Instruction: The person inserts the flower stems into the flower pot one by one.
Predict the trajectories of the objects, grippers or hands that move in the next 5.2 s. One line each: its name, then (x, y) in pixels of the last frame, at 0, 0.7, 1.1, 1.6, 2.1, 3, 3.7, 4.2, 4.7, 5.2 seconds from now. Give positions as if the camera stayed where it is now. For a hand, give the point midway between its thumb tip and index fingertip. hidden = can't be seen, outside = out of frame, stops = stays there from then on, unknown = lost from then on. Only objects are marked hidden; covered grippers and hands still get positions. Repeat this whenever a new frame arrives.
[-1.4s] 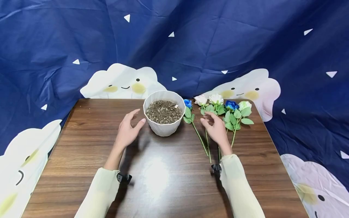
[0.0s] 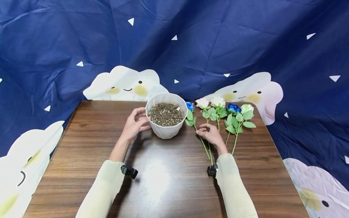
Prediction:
blue rose: (194, 124) (194, 125) (196, 123) (198, 119) (200, 112) (208, 101) (211, 92) (209, 85) (199, 82) (185, 83)
right hand: (202, 129) (201, 133) (202, 131) (202, 124) (203, 119) (208, 108) (210, 99) (207, 92) (197, 90) (185, 92)

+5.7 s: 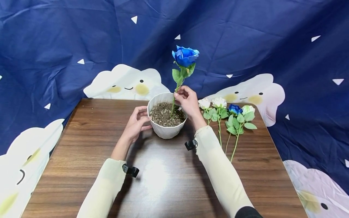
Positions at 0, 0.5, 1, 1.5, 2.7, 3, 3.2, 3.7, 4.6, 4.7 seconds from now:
blue rose: (178, 85) (174, 83) (171, 84) (169, 85) (167, 88) (165, 89) (166, 88) (166, 85) stops
right hand: (179, 93) (175, 91) (173, 91) (171, 92) (171, 96) (169, 96) (170, 96) (175, 91) (204, 94) (208, 96)

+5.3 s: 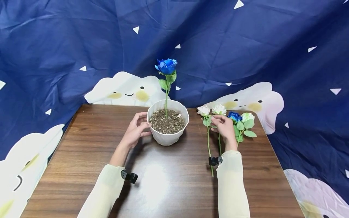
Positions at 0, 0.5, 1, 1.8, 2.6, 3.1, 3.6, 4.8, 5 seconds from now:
pale pink rose: (208, 131) (208, 131) (208, 131) (209, 130) (210, 126) (217, 119) (222, 112) (227, 94) (228, 89)
right hand: (216, 117) (215, 130) (213, 133) (211, 136) (212, 130) (216, 122) (221, 113) (223, 96) (222, 93)

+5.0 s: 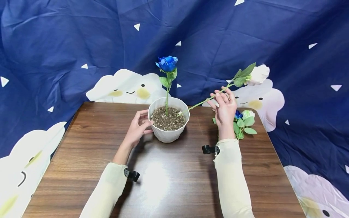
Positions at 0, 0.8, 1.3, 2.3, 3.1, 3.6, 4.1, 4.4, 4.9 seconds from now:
pale pink rose: (228, 86) (208, 83) (199, 82) (183, 82) (177, 83) (175, 84) (175, 85) (174, 85) (178, 84)
right hand: (222, 90) (205, 88) (198, 88) (185, 89) (179, 92) (179, 93) (178, 95) (176, 95) (182, 92)

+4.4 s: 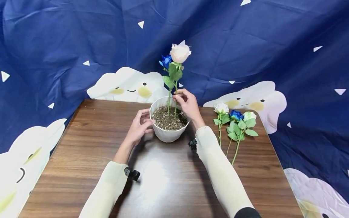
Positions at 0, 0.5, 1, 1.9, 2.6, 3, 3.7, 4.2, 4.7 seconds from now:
right hand: (178, 95) (185, 92) (197, 97) (217, 108) (229, 121) (228, 126) (222, 131) (222, 133) (223, 127)

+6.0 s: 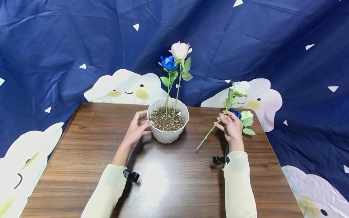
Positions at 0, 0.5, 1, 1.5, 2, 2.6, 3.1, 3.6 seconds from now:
white rose: (225, 111) (227, 107) (229, 101) (230, 93) (226, 87) (217, 85) (202, 85) (191, 86)
right hand: (226, 113) (228, 110) (230, 103) (228, 95) (224, 89) (215, 89) (202, 88) (192, 89)

